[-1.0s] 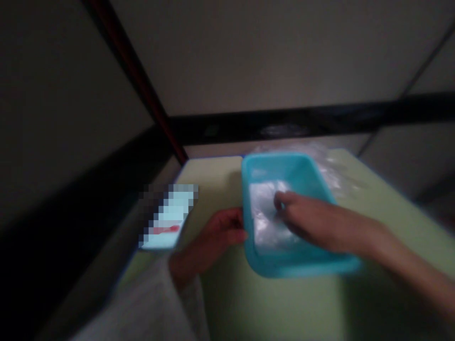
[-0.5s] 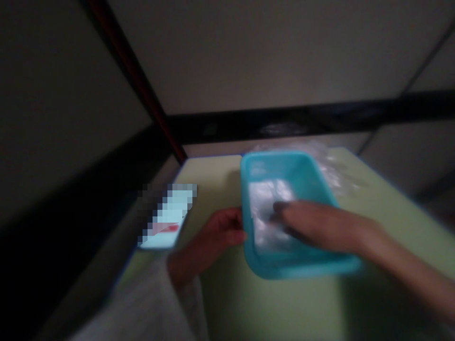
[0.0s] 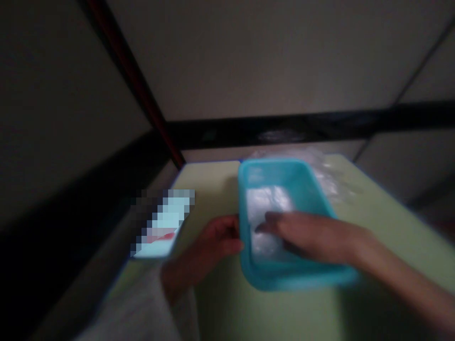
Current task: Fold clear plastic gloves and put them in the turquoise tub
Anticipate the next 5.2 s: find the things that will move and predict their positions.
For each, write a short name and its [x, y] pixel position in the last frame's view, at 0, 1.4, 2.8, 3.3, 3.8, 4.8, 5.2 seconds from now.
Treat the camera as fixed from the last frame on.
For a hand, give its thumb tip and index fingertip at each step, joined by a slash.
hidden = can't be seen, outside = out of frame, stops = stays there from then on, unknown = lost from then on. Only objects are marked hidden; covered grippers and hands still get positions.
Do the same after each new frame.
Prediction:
turquoise plastic tub: [289, 224] [290, 223] [225, 173] [219, 169] stops
folded clear plastic glove: [269, 221] [270, 222] [223, 177] [220, 173] [222, 169] stops
unfolded clear plastic glove: hidden hidden [298, 176] [297, 177] [293, 178] [277, 199] [275, 216]
left hand: [245, 246]/[243, 241] [247, 246]/[245, 241] [210, 184]/[206, 187] [208, 181]/[206, 183] [214, 187]/[214, 184] [254, 225]/[250, 200] [255, 227]/[254, 213]
right hand: [284, 240]/[263, 238] [287, 234]/[256, 231] [321, 186]/[315, 184] [314, 189]/[306, 188] [316, 196]/[301, 196] [280, 232]/[262, 220] [275, 247]/[255, 235]

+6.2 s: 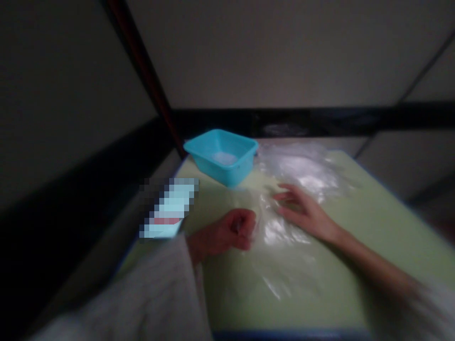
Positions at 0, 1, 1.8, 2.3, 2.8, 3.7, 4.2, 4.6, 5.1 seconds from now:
unfolded clear plastic glove: [279, 239] [279, 228] [275, 219] [276, 222] [277, 229] [275, 220] stops
left hand: [255, 250]/[238, 235] [234, 191]/[241, 192] [246, 199]/[240, 176] [255, 221]/[246, 177] [254, 223]/[253, 177] [249, 218]/[246, 174] stops
right hand: [280, 210]/[278, 189] [307, 211]/[307, 160] [293, 208]/[288, 171] [296, 205]/[293, 167] [295, 215]/[289, 172] [296, 194]/[298, 164] [300, 183]/[307, 162] [301, 183]/[306, 163] [297, 187]/[303, 164]

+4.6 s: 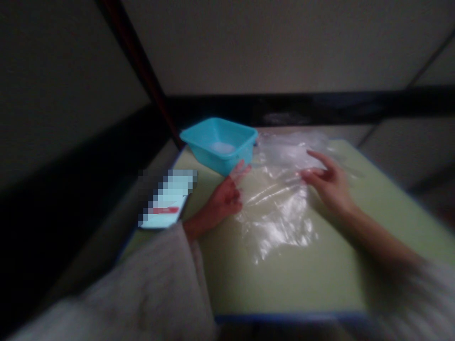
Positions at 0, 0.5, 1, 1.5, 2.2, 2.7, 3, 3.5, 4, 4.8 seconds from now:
unfolded clear plastic glove: [277, 206] [277, 206] [274, 211] [274, 212] [270, 213] [269, 219] [271, 225] [277, 234] [282, 242] [281, 242]
left hand: [247, 207]/[242, 163] [248, 207]/[243, 164] [249, 206]/[244, 163] [248, 206]/[243, 163] [248, 207]/[243, 163] [248, 206]/[243, 164] [243, 202]/[239, 166] [262, 238]/[277, 233] [267, 253]/[284, 246] [264, 232]/[275, 231]
right hand: [301, 172]/[307, 152] [297, 176]/[304, 153] [295, 191]/[311, 153] [305, 183]/[315, 147] [293, 187]/[295, 158] [294, 195]/[283, 169] [297, 188]/[288, 167] [279, 206]/[269, 201] [276, 211]/[267, 197] [280, 201]/[276, 195]

